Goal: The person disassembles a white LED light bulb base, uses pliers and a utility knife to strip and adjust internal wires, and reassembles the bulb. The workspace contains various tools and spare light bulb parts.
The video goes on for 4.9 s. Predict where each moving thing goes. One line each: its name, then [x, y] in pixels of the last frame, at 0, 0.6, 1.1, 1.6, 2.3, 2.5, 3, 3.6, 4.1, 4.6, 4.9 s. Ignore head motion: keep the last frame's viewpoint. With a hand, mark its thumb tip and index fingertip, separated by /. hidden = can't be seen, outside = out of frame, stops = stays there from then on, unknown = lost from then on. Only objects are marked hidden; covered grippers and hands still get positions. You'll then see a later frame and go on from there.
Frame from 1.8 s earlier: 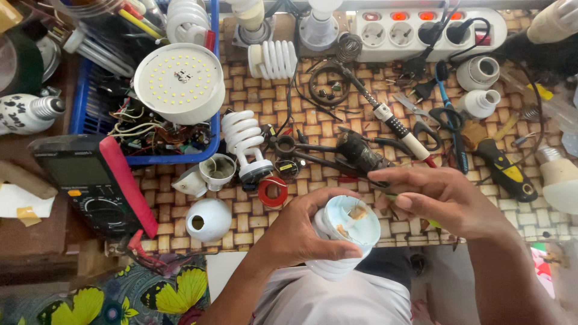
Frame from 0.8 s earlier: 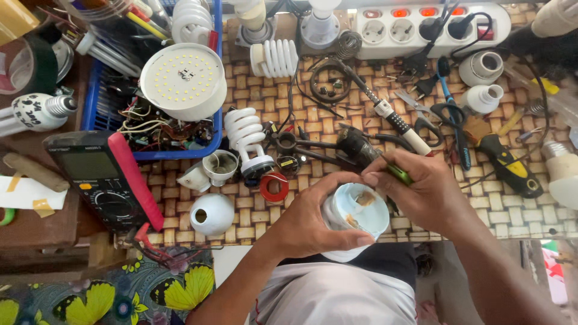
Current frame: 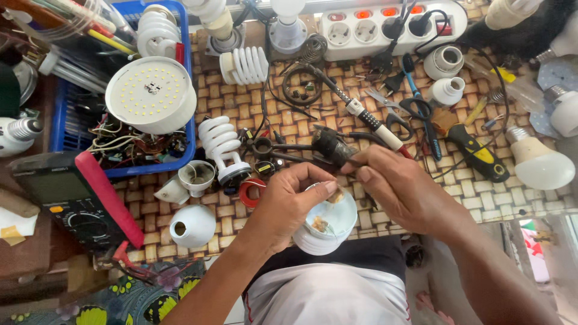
white spiral bulb with open base: [325, 218] [328, 221] [331, 224] [330, 219] [332, 228] [328, 230] [327, 230] [329, 231] [332, 228] [322, 225] [319, 228]
green utility knife: [362, 170] [380, 186] [398, 189] [392, 189] [385, 188] [398, 178] [392, 161] [375, 178] [372, 184] [352, 180] [362, 184]
left hand: [336, 186]/[337, 181] [342, 188]/[336, 184] [343, 191]/[335, 192] [340, 185]/[333, 185] [344, 195]/[337, 197] [340, 195]/[333, 196] [340, 194]/[333, 198] [344, 199]/[342, 196] [334, 193]/[330, 194] [330, 190]/[323, 191] [332, 195]/[324, 197]
right hand: [363, 165]/[345, 167] [360, 187]/[344, 170] [368, 190]/[355, 158] [357, 173]/[350, 162] [356, 183]/[345, 174] [373, 175]/[360, 158] [367, 163]/[358, 145] [347, 180]/[350, 181] [343, 185]/[352, 182] [351, 182]/[329, 173] [342, 192]/[327, 183]

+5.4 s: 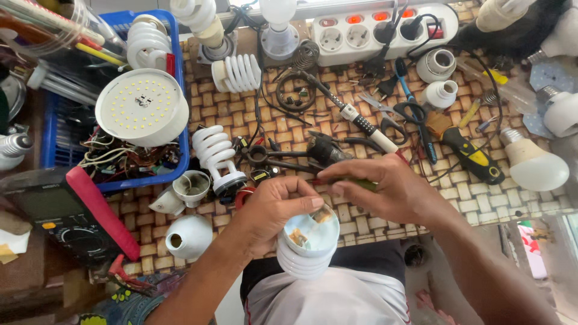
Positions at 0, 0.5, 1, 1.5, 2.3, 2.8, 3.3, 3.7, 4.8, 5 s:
white spiral bulb with open base: [309, 237] [308, 234] [312, 222] [316, 222] [315, 223] [315, 223] [309, 216] [307, 204] [344, 191] [346, 196]
green utility knife: [359, 183] [359, 184] [361, 169] [365, 172] [375, 179] [364, 186] [408, 133] [413, 141] [436, 164] [436, 164]
left hand: [322, 203]/[318, 205] [321, 202]/[319, 199] [325, 189]/[323, 186] [329, 189]/[327, 186] [329, 188]/[327, 185] [328, 189]/[325, 186] [313, 181]/[310, 181] [310, 168]/[308, 170] [343, 161]/[344, 163] [347, 165]/[347, 168]
right hand: [333, 188]/[320, 180] [332, 187]/[314, 180] [337, 170]/[318, 163] [345, 177]/[325, 167] [355, 182]/[338, 166] [330, 179]/[322, 169] [391, 129]/[390, 111] [398, 139]/[401, 119] [378, 195]/[381, 191] [383, 191]/[388, 195]

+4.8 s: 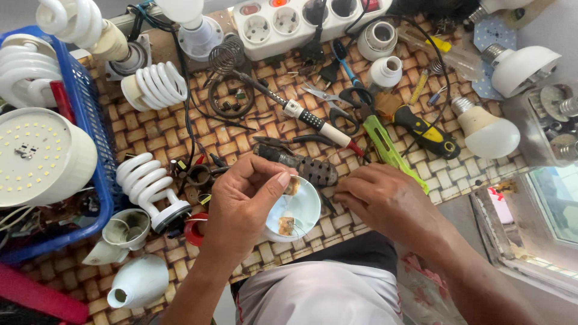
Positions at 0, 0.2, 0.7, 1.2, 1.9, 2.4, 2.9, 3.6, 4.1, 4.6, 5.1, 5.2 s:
white spiral bulb with open base: [293, 209] [294, 215] [291, 235] [285, 246] [296, 266] [298, 268] [295, 267] [289, 259] [285, 254] [292, 254] [294, 245] [294, 245]
left hand: [286, 176]/[287, 178] [290, 181]/[292, 183] [289, 202]/[287, 206] [288, 211]/[284, 217] [297, 230]/[294, 239] [298, 231]/[295, 238] [296, 231]/[293, 237] [283, 211]/[283, 222] [267, 192]/[282, 221] [269, 210]/[282, 226] [325, 269]/[272, 212] [325, 269]/[274, 213]
right hand: [336, 197]/[338, 192] [341, 191]/[347, 195] [317, 178]/[314, 174] [291, 201]/[293, 204] [326, 200]/[323, 196] [323, 208]/[320, 203] [316, 213]/[313, 209] [297, 229]/[292, 221] [300, 225]/[299, 219] [313, 218]/[311, 214] [312, 212]/[308, 209] [315, 213]/[311, 208]

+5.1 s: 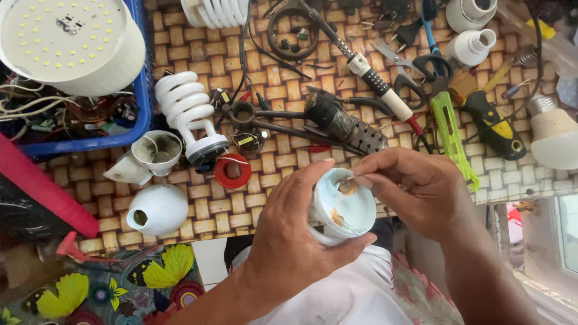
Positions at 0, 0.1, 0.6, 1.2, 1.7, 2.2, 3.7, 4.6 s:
white spiral bulb with open base: [344, 206] [345, 206] [348, 204] [347, 206] [342, 213] [331, 210] [297, 154] [326, 145]
dark metal gas torch head: [344, 122] [344, 122] [344, 122] [344, 122] [344, 122] [344, 122] [351, 113] [439, 54]
left hand: [370, 238]/[328, 166] [372, 238]/[333, 167] [376, 234]/[341, 167] [373, 236]/[342, 166] [356, 254]/[339, 176] [325, 249]/[341, 169] [308, 193]/[305, 114] [341, 185]/[334, 103]
right hand: [365, 178]/[360, 174] [368, 179]/[364, 174] [368, 177]/[365, 174] [365, 174]/[363, 170] [367, 189]/[357, 186] [359, 179]/[352, 177] [349, 146]/[355, 107] [408, 92]/[429, 64]

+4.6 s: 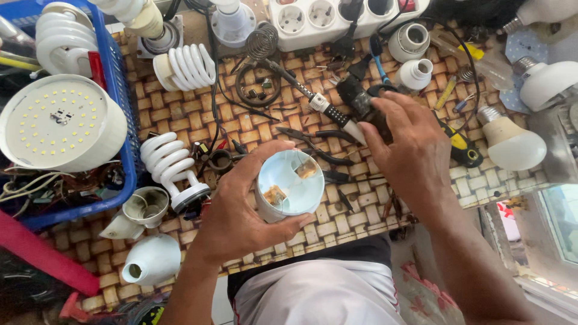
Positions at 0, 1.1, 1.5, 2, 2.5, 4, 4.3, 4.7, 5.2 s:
white spiral bulb with open base: [290, 184] [292, 147] [298, 149] [288, 156] [308, 162] [309, 165] [317, 167] [316, 169] [304, 159]
small dark capacitor: hidden hidden hidden [328, 63] [304, 111] [326, 75] [317, 73] [308, 71] [296, 67]
left hand: [308, 218]/[292, 147] [308, 176]/[293, 107] [296, 157]/[305, 114] [221, 117]/[298, 112] [294, 109]/[315, 107] [257, 107]/[320, 125] [288, 206]/[329, 121] [304, 224]/[329, 134] [329, 203]/[310, 130]
right hand: [364, 123]/[376, 98] [335, 60]/[332, 62] [324, 67]/[325, 62] [332, 48]/[332, 45] [307, 100]/[307, 94] [330, 64]/[331, 58] [346, 60]/[344, 54] [342, 78]/[346, 75] [344, 106]/[339, 102]

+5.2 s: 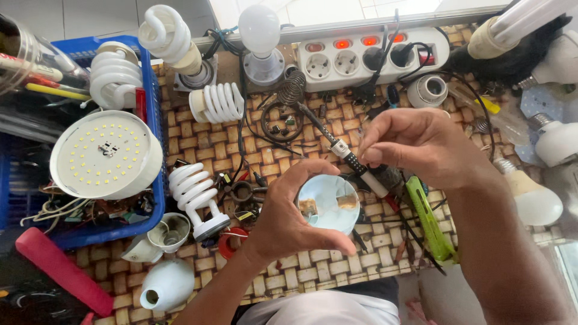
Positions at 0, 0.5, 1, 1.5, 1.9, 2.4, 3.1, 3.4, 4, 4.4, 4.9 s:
left hand: [351, 252]/[335, 176] [356, 234]/[338, 174] [354, 224]/[336, 173] [353, 220]/[336, 172] [353, 218]/[336, 173] [353, 218]/[337, 171] [353, 217]/[337, 173] [354, 217]/[338, 172] [354, 218]/[340, 176] [354, 220]/[342, 177] [342, 196]/[345, 179]
right hand: [368, 157]/[364, 152] [361, 163]/[361, 162] [364, 170]/[363, 166] [365, 172]/[367, 163] [369, 168]/[372, 161] [366, 170]/[368, 160] [369, 166]/[370, 159] [368, 170]/[369, 162] [365, 171]/[364, 163] stops

